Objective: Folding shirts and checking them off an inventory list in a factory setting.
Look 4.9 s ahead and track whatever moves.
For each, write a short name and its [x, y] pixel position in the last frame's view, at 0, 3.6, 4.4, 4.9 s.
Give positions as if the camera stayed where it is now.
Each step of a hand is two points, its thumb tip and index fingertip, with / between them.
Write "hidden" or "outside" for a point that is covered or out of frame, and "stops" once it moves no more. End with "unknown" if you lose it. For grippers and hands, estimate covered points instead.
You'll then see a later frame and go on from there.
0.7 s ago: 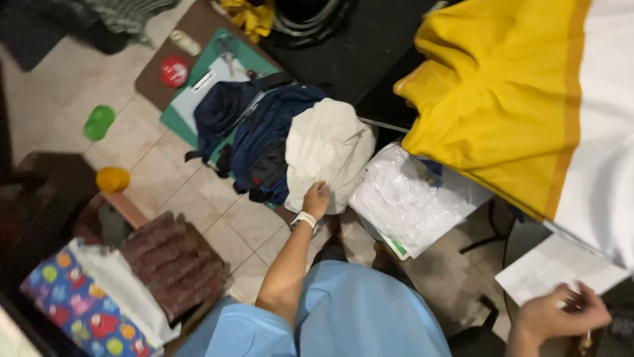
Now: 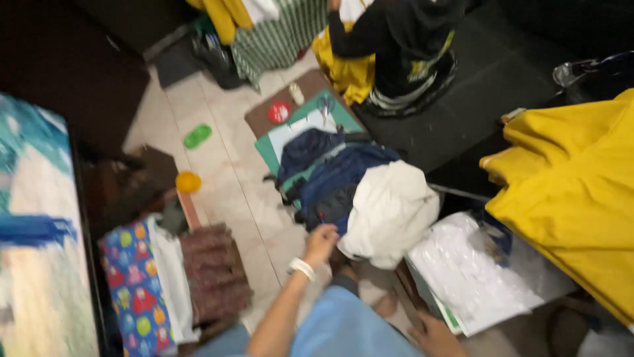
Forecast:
right hand: [408, 330]/[411, 315] outside outside outside

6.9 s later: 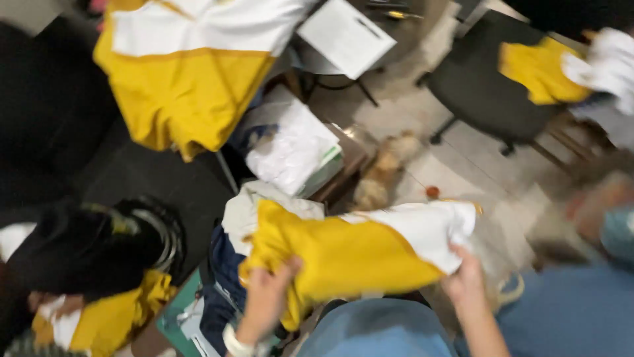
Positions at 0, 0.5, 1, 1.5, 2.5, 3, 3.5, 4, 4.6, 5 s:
yellow and white polo shirt printed VIS: [362, 250] [286, 119] [309, 170] [299, 137] [304, 168] [306, 156] [295, 154] [290, 156] [288, 154] [287, 145]
left hand: [300, 262]/[299, 252] [233, 218]/[203, 210] [278, 235]/[269, 241] [285, 159]/[273, 145] [330, 187]/[338, 195] [337, 179]/[329, 190] [258, 166]/[236, 157] [282, 197]/[282, 188] [278, 198]/[279, 192] [259, 181]/[257, 178]
right hand: [446, 243]/[443, 228] [368, 84]/[361, 76] [372, 155]/[374, 151] [335, 118]/[324, 112] [356, 139]/[365, 144] [367, 126]/[369, 121] [287, 131]/[279, 114] [323, 136]/[317, 136] [323, 128]/[319, 131] [301, 110]/[299, 107]

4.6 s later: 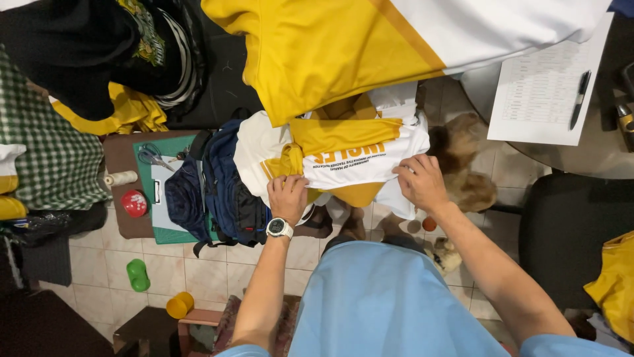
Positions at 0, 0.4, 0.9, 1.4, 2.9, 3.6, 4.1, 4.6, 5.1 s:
yellow and white polo shirt printed VIS: [349, 159] [354, 160] [381, 144] [383, 149] [383, 152] stops
black pen: [580, 99] [580, 99] [591, 83] [592, 78] [554, 72] [584, 100] [598, 101] [603, 89] [594, 84]
printed inventory sheet: [545, 89] [545, 89] [545, 89] [545, 89] [545, 89] [563, 83] [549, 87] [557, 85] [557, 85]
left hand: [302, 185]/[307, 183] [298, 161]/[299, 157] [344, 166]/[330, 154] [385, 180]/[370, 165] [390, 179]/[366, 167] stops
right hand: [403, 172]/[396, 173] [404, 145]/[404, 141] [577, 93]/[590, 99] [601, 77]/[608, 86] [571, 39]/[578, 61] [586, 79]/[602, 70] [613, 72]/[615, 65] [608, 64]/[616, 67] [608, 54]/[613, 72]

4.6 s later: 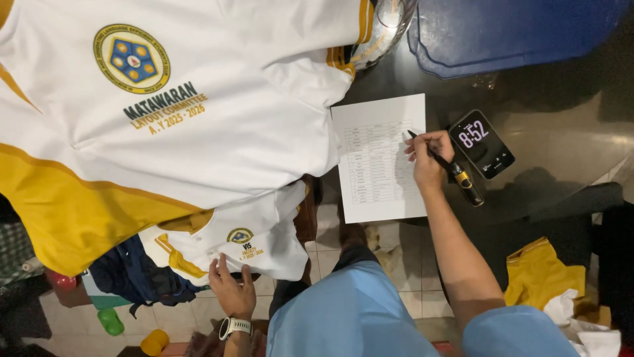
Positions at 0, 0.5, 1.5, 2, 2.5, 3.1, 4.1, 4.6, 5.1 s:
yellow and white polo shirt printed VIS: [236, 236] [235, 237] [236, 236] [236, 236] [236, 235] [237, 235] [237, 235] [233, 237] [246, 227]
black pen: [432, 152] [429, 143] [427, 140] [427, 141] [427, 140] [429, 140] [433, 143] [415, 130] [409, 153]
left hand: [245, 266]/[222, 255] [245, 266]/[222, 254] [246, 265]/[222, 254] [245, 265]/[222, 254] [246, 265]/[222, 254] [246, 266]/[223, 254] [246, 265]/[223, 253] [244, 272]/[222, 259] [231, 269]/[244, 260]
right hand: [418, 139]/[422, 142] [423, 123]/[426, 144] [421, 122]/[423, 142] [421, 121]/[423, 142] [421, 123]/[423, 143] [424, 124]/[427, 144] [428, 127]/[429, 144] [411, 131]/[430, 132] [293, 251]/[305, 253]

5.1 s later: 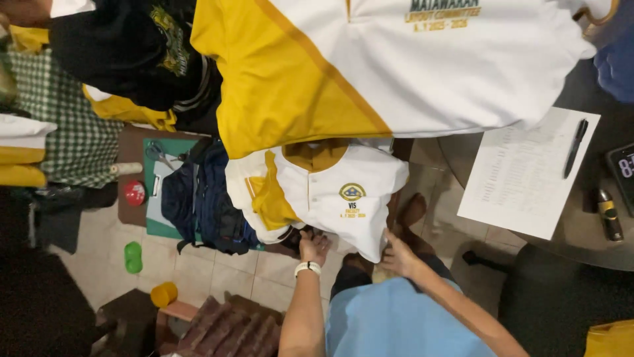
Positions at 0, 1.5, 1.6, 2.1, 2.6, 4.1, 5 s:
yellow and white polo shirt printed VIS: [332, 193] [314, 262] [327, 246] [353, 137] [373, 54] stops
yellow and white polo shirt printed BERNAL: hidden [294, 227] [294, 227] [294, 227] [294, 227] [323, 194] [338, 194]
left hand: [301, 229]/[312, 227] [88, 259]/[104, 265] [25, 231]/[63, 242] outside [232, 155]/[258, 154] [303, 243]/[309, 235] [314, 251]/[313, 251]
right hand: [384, 226]/[385, 236] [539, 286]/[530, 257] outside outside [544, 117]/[553, 113] [544, 191]/[550, 190] [551, 141]/[557, 144]

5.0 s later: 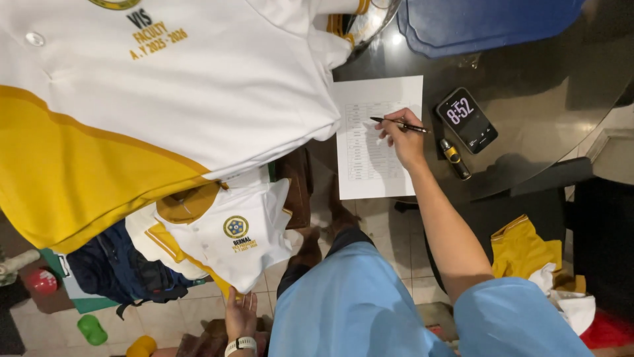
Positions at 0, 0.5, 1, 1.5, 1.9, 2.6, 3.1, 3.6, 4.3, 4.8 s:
yellow and white polo shirt printed BERNAL: [226, 230] [226, 231] [226, 230] [226, 230] [226, 229] [227, 229] [226, 229] [224, 230] [219, 237] [185, 258]
black pen: [400, 124] [396, 130] [400, 135] [377, 143] [374, 143] [428, 141] [424, 139] [421, 140] [397, 157] [376, 172]
printed inventory sheet: [379, 137] [379, 137] [379, 137] [379, 137] [379, 137] [379, 137] [379, 137] [379, 137] [386, 140] [345, 180]
left hand: [230, 286]/[234, 283] [233, 287]/[237, 285] [233, 289]/[238, 286] [232, 289]/[239, 288] [232, 289]/[239, 287] [231, 288]/[237, 283] [234, 284]/[238, 280] [235, 285]/[240, 281] [233, 289]/[236, 288] [189, 267]/[172, 265]
right hand: [385, 123]/[388, 124] [379, 125]/[383, 128] [383, 129]/[387, 134] [363, 127]/[373, 141] [365, 128]/[373, 147] [422, 125]/[424, 144] [417, 125]/[419, 145] [419, 125]/[421, 143] [412, 117]/[434, 138] [248, 214]/[247, 198]

